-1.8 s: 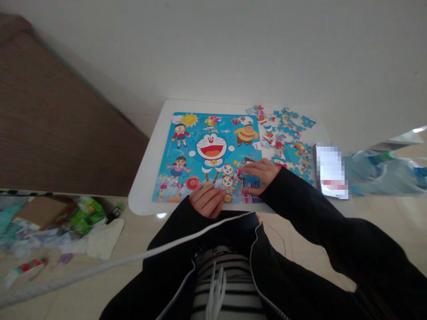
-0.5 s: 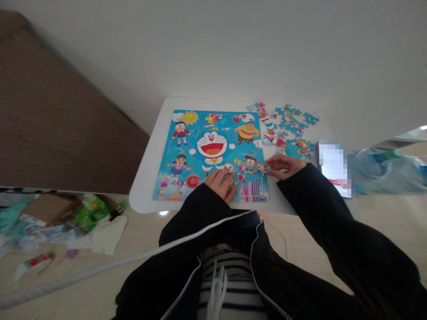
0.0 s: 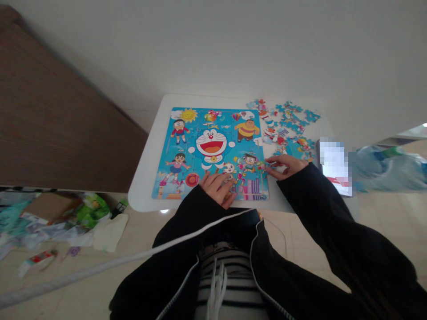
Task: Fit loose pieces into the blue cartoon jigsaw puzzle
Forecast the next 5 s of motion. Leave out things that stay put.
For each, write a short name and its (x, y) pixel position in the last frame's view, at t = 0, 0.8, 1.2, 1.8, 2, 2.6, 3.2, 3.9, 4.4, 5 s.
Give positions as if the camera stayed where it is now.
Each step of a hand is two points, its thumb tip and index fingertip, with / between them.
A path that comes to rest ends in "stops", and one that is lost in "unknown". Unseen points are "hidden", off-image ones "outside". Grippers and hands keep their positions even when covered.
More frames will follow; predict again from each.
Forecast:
left hand: (235, 192)/(234, 181) (223, 182)/(228, 174) (221, 184)/(227, 179) (221, 188)/(222, 184) (222, 188)/(222, 184) (221, 190)/(221, 186) (219, 189)/(221, 186) (203, 198)/(202, 191) stops
right hand: (265, 167)/(264, 163) (233, 190)/(233, 185) (239, 177)/(235, 174) (229, 190)/(232, 180) (234, 187)/(232, 179) (242, 189)/(233, 190) (242, 190)/(233, 189) (223, 199)/(220, 199) (220, 199)/(217, 200) (220, 200)/(217, 200)

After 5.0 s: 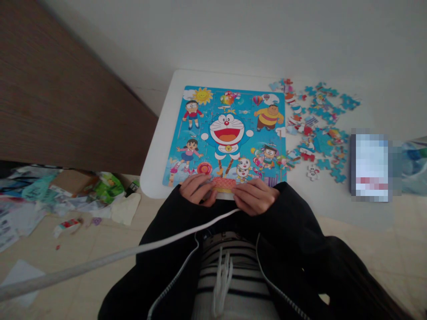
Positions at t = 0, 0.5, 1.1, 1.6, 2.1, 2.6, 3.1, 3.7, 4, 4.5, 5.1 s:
left hand: (214, 188)/(215, 184) (227, 185)/(229, 187) (226, 190)/(231, 185) (229, 186)/(233, 183) (228, 188)/(233, 184) (228, 188)/(233, 183) (229, 188)/(234, 183) (232, 183)/(233, 180) (233, 179)/(234, 174) (234, 176)/(235, 171) (234, 176)/(235, 172)
right hand: (234, 193)/(231, 192) (242, 193)/(238, 192) (250, 183)/(247, 179) (248, 181)/(250, 178) (255, 184)/(251, 182) (250, 182)/(249, 182) (254, 170)/(251, 159) (244, 171)/(243, 166) (246, 173)/(244, 169) stops

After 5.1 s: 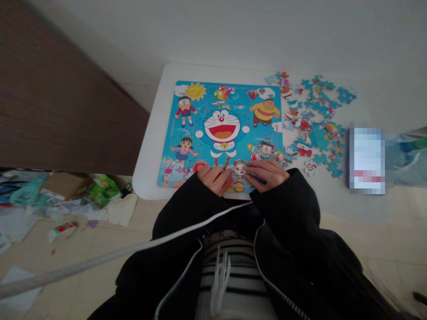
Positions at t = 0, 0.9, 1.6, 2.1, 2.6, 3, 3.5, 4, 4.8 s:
mostly blue jigsaw piece: hidden (245, 169) (265, 178) (254, 180) (266, 177) (286, 175) (300, 172) (299, 173) (251, 178)
left hand: (231, 174)/(232, 171) (230, 177)/(237, 169) (231, 176)/(240, 170) stops
right hand: (245, 172)/(243, 169) (245, 171)/(242, 163) (267, 180)/(267, 175) (255, 181)/(257, 176) (273, 180)/(271, 177) (291, 174)/(291, 170) (306, 173)/(305, 169) (307, 174)/(305, 172) (258, 179)/(251, 177)

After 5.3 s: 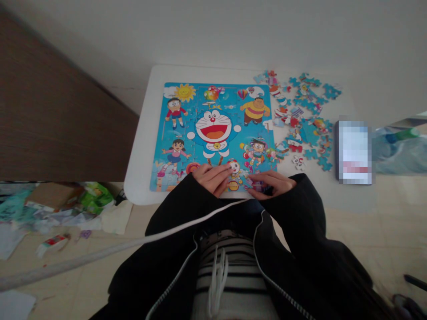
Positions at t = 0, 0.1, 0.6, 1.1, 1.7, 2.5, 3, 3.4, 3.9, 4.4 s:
mostly blue jigsaw piece: (246, 180) (246, 180) (247, 183) (258, 174) (255, 168) (247, 163) (247, 164) (249, 163) (269, 167) (327, 105)
left hand: (228, 178)/(234, 170) (228, 178)/(234, 170) (231, 179)/(233, 170) (229, 179)/(233, 170) (236, 171)/(235, 173) (238, 171)/(243, 164) (237, 171)/(243, 164) (238, 171)/(242, 165) (237, 173)/(242, 165) (234, 173)/(240, 164)
right hand: (249, 186)/(248, 176) (249, 186)/(248, 177) (249, 187)/(249, 179) (261, 179)/(262, 176) (257, 167)/(258, 168) (252, 168)/(251, 160) (251, 168)/(250, 162) (255, 166)/(253, 161) (275, 167)/(268, 168) (337, 104)/(331, 101)

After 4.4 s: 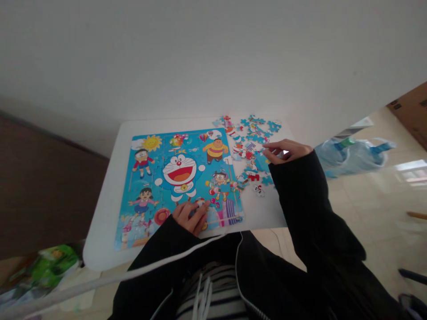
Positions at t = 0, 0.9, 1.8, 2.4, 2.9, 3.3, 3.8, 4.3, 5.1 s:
mostly blue jigsaw piece: (261, 148) (271, 149) hidden hidden hidden hidden hidden hidden hidden
yellow and blue jigsaw piece: hidden hidden hidden (248, 159) (254, 158) (203, 217) stops
left hand: (203, 212)/(208, 203) (200, 210)/(206, 202) (201, 210)/(207, 202) (199, 211)/(206, 203) (196, 212)/(203, 207) (194, 214)/(202, 207) (197, 220)/(200, 214) stops
right hand: (266, 149)/(264, 145) (274, 155)/(272, 147) (258, 168)/(257, 153) (254, 164)/(244, 161) (259, 159)/(261, 158) (205, 220)/(207, 217) (206, 219)/(205, 213) (206, 221)/(204, 215) (203, 222)/(206, 214)

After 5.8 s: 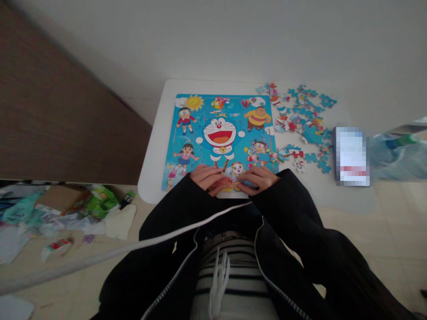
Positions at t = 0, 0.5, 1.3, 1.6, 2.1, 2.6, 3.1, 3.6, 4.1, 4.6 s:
left hand: (225, 184)/(225, 176) (230, 185)/(229, 181) (235, 186)/(235, 184) (234, 186)/(236, 182) (239, 193)/(239, 182) (235, 190)/(238, 183) (227, 187)/(230, 179) (220, 190)/(225, 183) (224, 183)/(227, 178) (227, 175)/(231, 172)
right hand: (237, 182)/(237, 179) (238, 181)/(237, 180) (238, 179)/(238, 175) (238, 174)/(231, 162) (238, 170)/(234, 166) (263, 171)/(259, 166) (253, 176)/(246, 168) (243, 184)/(237, 175) stops

